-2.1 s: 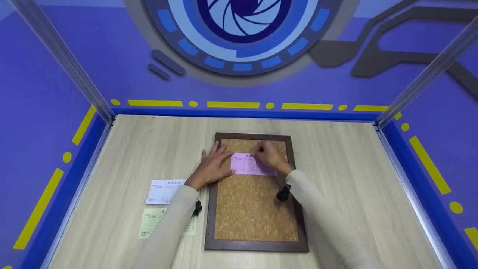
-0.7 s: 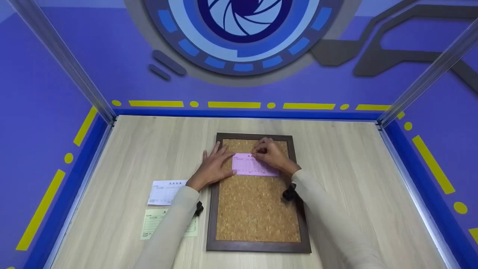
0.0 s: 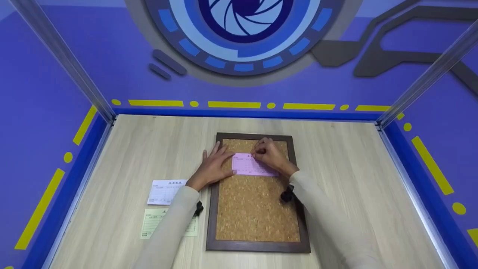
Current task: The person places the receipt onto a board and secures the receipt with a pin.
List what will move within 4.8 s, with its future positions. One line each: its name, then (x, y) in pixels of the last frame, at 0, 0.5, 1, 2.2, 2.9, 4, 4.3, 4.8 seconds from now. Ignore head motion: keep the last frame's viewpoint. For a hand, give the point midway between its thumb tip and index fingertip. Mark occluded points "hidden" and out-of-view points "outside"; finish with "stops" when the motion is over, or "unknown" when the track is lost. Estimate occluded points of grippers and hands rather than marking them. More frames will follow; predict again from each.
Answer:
right hand: (255, 158) (256, 158) (262, 157) (287, 167) (291, 172) (296, 175) stops

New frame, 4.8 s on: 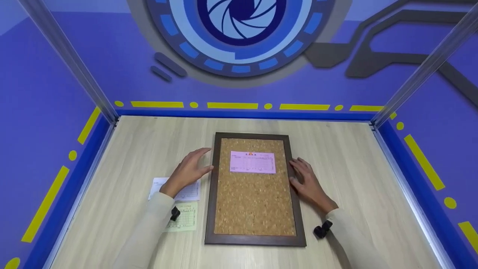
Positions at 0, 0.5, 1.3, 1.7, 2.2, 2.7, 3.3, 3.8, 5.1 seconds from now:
white receipt: (179, 191) (179, 191) (179, 191) (179, 191) (179, 191) (179, 191) (179, 191) (176, 187) (181, 177)
left hand: (215, 160) (210, 163) (206, 166) (200, 167) (189, 170) (175, 175) (162, 181) (158, 183) (157, 174)

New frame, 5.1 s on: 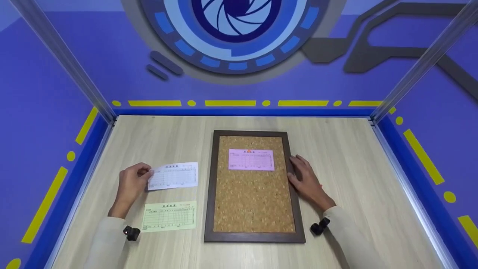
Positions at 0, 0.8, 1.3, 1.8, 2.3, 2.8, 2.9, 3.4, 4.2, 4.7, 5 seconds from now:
white receipt: (173, 176) (171, 174) (173, 170) (174, 167) (177, 165) (180, 166) (181, 167) (185, 168) (195, 168) (201, 170) (203, 170)
left hand: (155, 173) (154, 170) (155, 168) (155, 165) (158, 164) (161, 164) (162, 164) (167, 164) (177, 164) (182, 166) (184, 166)

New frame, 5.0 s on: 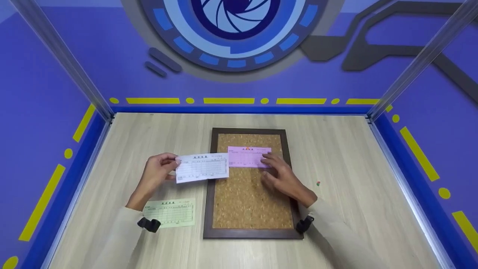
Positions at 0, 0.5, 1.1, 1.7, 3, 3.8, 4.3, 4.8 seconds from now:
white receipt: (202, 167) (206, 168) (207, 169) (212, 169) (244, 172) (249, 177) stops
left hand: (183, 163) (187, 163) (187, 165) (192, 165) (223, 168) (229, 171) stops
right hand: (265, 170) (251, 175) (236, 176) (238, 178) (267, 185) (273, 190) stops

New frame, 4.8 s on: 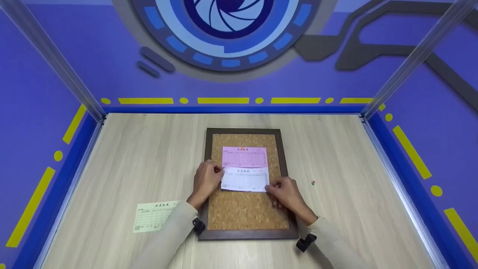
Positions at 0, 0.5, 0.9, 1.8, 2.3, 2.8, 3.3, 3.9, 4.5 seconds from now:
right hand: (270, 193) (271, 192) (271, 192) (271, 191) (277, 181) (283, 174) stops

